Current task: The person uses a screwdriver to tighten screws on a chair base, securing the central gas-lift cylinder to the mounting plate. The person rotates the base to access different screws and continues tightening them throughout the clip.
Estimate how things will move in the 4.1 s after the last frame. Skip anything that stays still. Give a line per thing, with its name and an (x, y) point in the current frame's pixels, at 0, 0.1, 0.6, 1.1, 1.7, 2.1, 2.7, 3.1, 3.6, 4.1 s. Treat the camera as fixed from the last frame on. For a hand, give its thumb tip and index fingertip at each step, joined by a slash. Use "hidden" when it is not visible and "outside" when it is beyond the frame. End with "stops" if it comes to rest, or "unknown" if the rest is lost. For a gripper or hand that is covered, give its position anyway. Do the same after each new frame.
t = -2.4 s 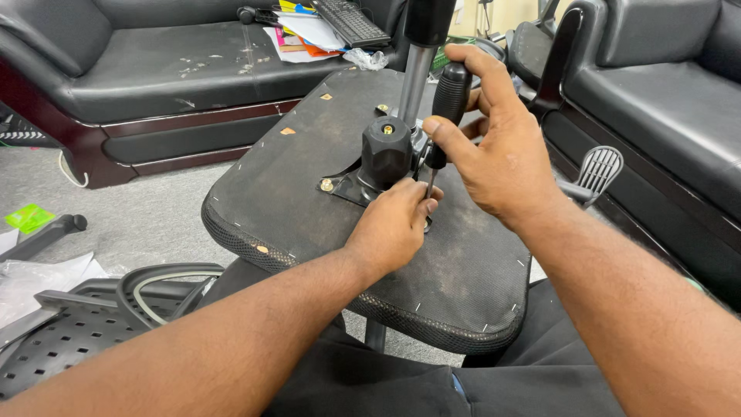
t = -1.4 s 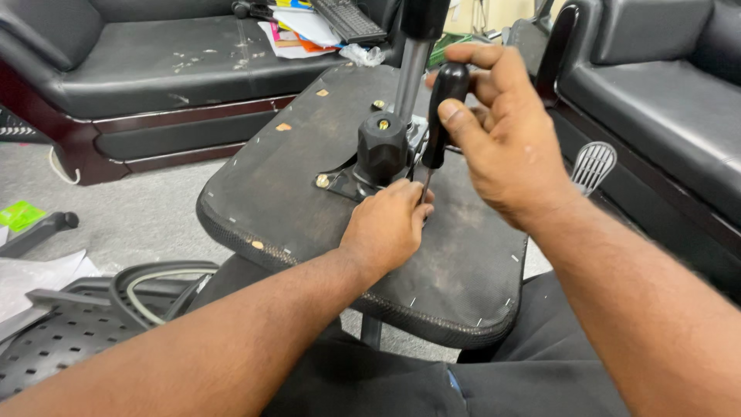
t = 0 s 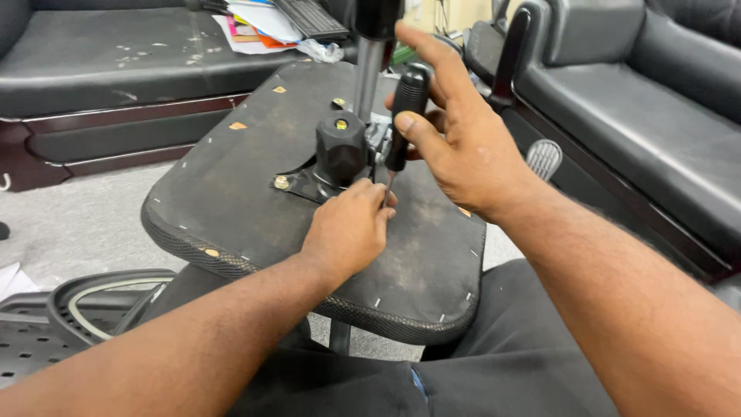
right hand: (403, 128)/(406, 41) (397, 126)/(391, 61) (400, 129)/(394, 57) (398, 131)/(390, 63) (390, 130)/(390, 57) (395, 140)/(393, 60) (393, 135)/(408, 63) (403, 132)/(411, 62) (391, 133)/(400, 58) (385, 129)/(396, 60)

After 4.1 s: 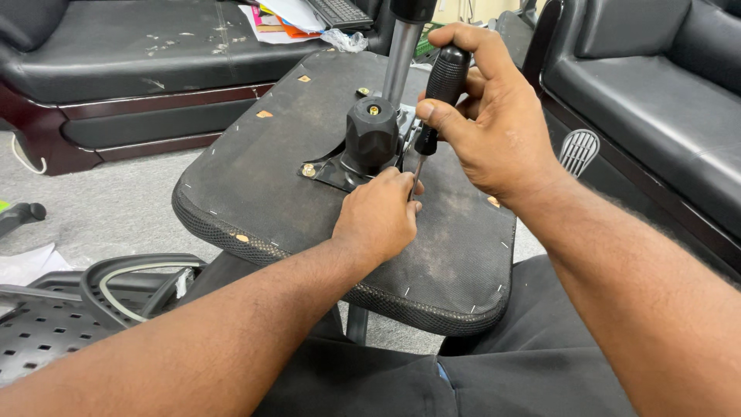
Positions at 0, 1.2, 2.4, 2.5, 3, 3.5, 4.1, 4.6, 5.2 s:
black-handled screwdriver: (438, 107) (439, 106) (472, 110) (471, 110) (482, 116) (463, 102) (442, 87) (422, 94) (417, 95)
black chair seat with mounting plate and gas-lift cylinder: (359, 175) (359, 175) (391, 167) (388, 168) (380, 158) stops
left hand: (418, 206)/(415, 194) (414, 211)/(409, 193) (389, 203)/(355, 131) (393, 204)/(362, 130) (398, 193)/(394, 161) (408, 198)/(400, 194) (411, 190)/(403, 189) (411, 194)/(399, 193) (413, 191)/(400, 196)
right hand: (420, 112)/(435, 39) (430, 119)/(472, 34) (451, 105)/(490, 70) (451, 104)/(490, 68) (465, 106)/(497, 70) (455, 91)/(499, 12) (424, 90)/(456, 20) (412, 62)/outside (414, 87)/(423, 10)

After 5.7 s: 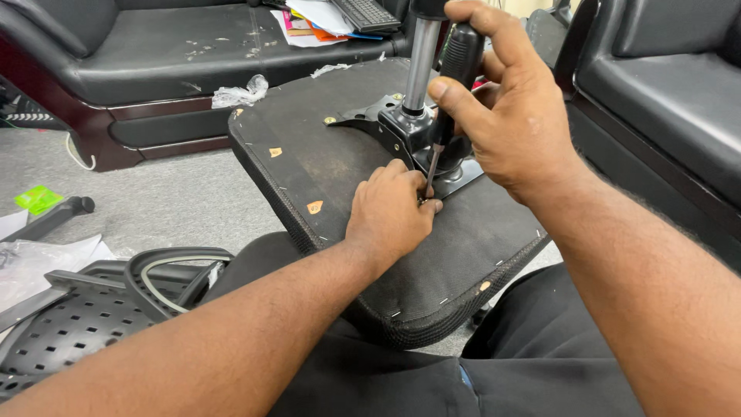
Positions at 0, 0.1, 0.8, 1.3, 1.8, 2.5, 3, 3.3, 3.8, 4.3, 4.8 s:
black-handled screwdriver: (450, 97) (454, 94) (448, 98) (452, 100) (449, 103) (441, 104) (451, 101) (446, 97) (454, 99) (455, 99) (430, 101)
left hand: (439, 205)/(426, 198) (440, 201)/(425, 198) (440, 196)/(428, 197) (434, 201)/(437, 176) (434, 197)/(432, 176) (435, 181)/(442, 176) (436, 199)/(436, 188) (431, 200)/(434, 187) (429, 199)/(432, 190) (435, 202)/(431, 198) (437, 205)/(422, 199)
right hand: (437, 92)/(455, 13) (435, 90)/(457, 12) (435, 104)/(461, 30) (437, 87)/(466, 23) (453, 100)/(470, 38) (437, 93)/(436, 22) (439, 106)/(464, 21) (438, 111)/(457, 16) (440, 117)/(478, 20) (437, 133)/(483, 15) (423, 137)/(418, 114)

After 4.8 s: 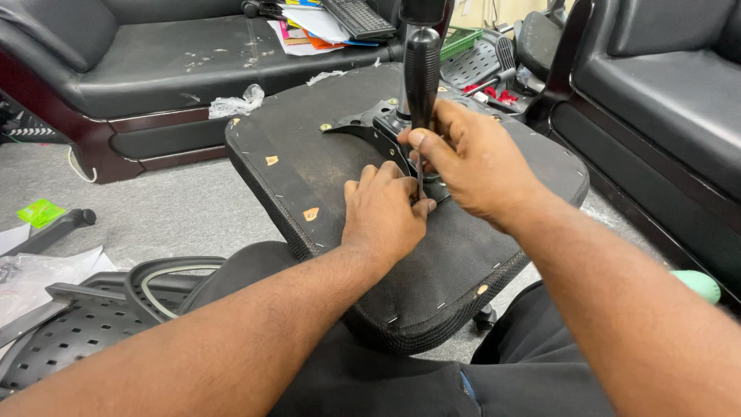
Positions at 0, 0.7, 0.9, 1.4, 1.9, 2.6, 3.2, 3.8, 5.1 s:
black-handled screwdriver: (421, 102) (439, 95) (426, 98) (443, 95) (438, 95) (447, 102) (444, 104) (459, 103) (427, 111)
right hand: (416, 138)/(410, 115) (411, 129)/(413, 109) (411, 138)/(412, 125) (416, 124)/(437, 111) (421, 133)/(414, 111) (420, 132)/(440, 113) (419, 133)/(417, 103) (435, 122)/(439, 104) (416, 148)/(413, 123)

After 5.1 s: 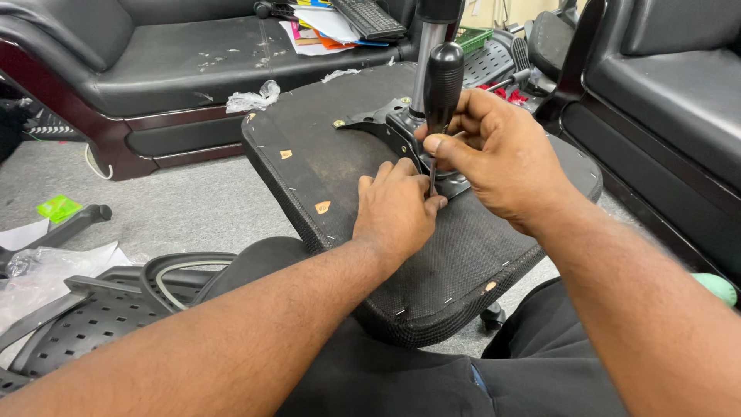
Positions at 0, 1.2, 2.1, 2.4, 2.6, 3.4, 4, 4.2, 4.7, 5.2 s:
black-handled screwdriver: (440, 109) (440, 113) (450, 111) (457, 108) (438, 112) (440, 114) (456, 107) (444, 112) (457, 110) (460, 106)
right hand: (429, 146)/(425, 121) (412, 147)/(421, 119) (420, 151)/(425, 118) (427, 147)/(440, 119) (434, 153)/(426, 123) (419, 151)/(416, 122) (428, 147)/(443, 127) (428, 146)/(430, 129) (431, 145)/(454, 128) (427, 139)/(441, 121)

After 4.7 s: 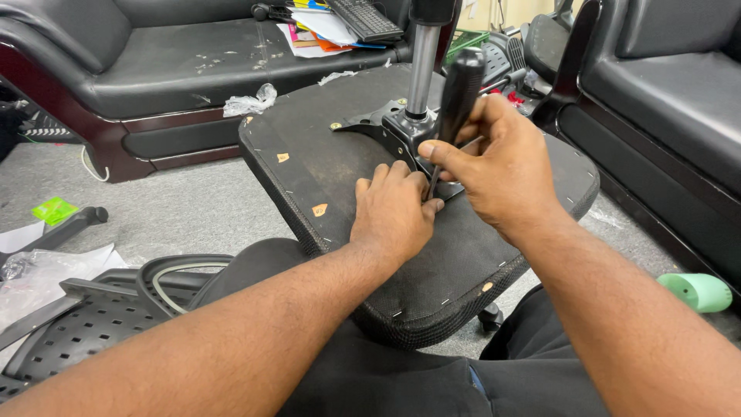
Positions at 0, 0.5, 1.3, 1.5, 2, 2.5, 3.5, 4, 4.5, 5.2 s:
black-handled screwdriver: (455, 112) (457, 109) (456, 109) (438, 116) (443, 114) (446, 103) (454, 105) (456, 107) (455, 102) (446, 126)
right hand: (429, 147)/(452, 130) (425, 141)/(439, 123) (426, 144)/(444, 123) (419, 149)/(419, 125) (417, 148)/(431, 128) (433, 139)/(435, 119) (429, 147)/(444, 128) (443, 122)/(476, 12) (442, 109)/(465, 41) (446, 13)/(455, 79)

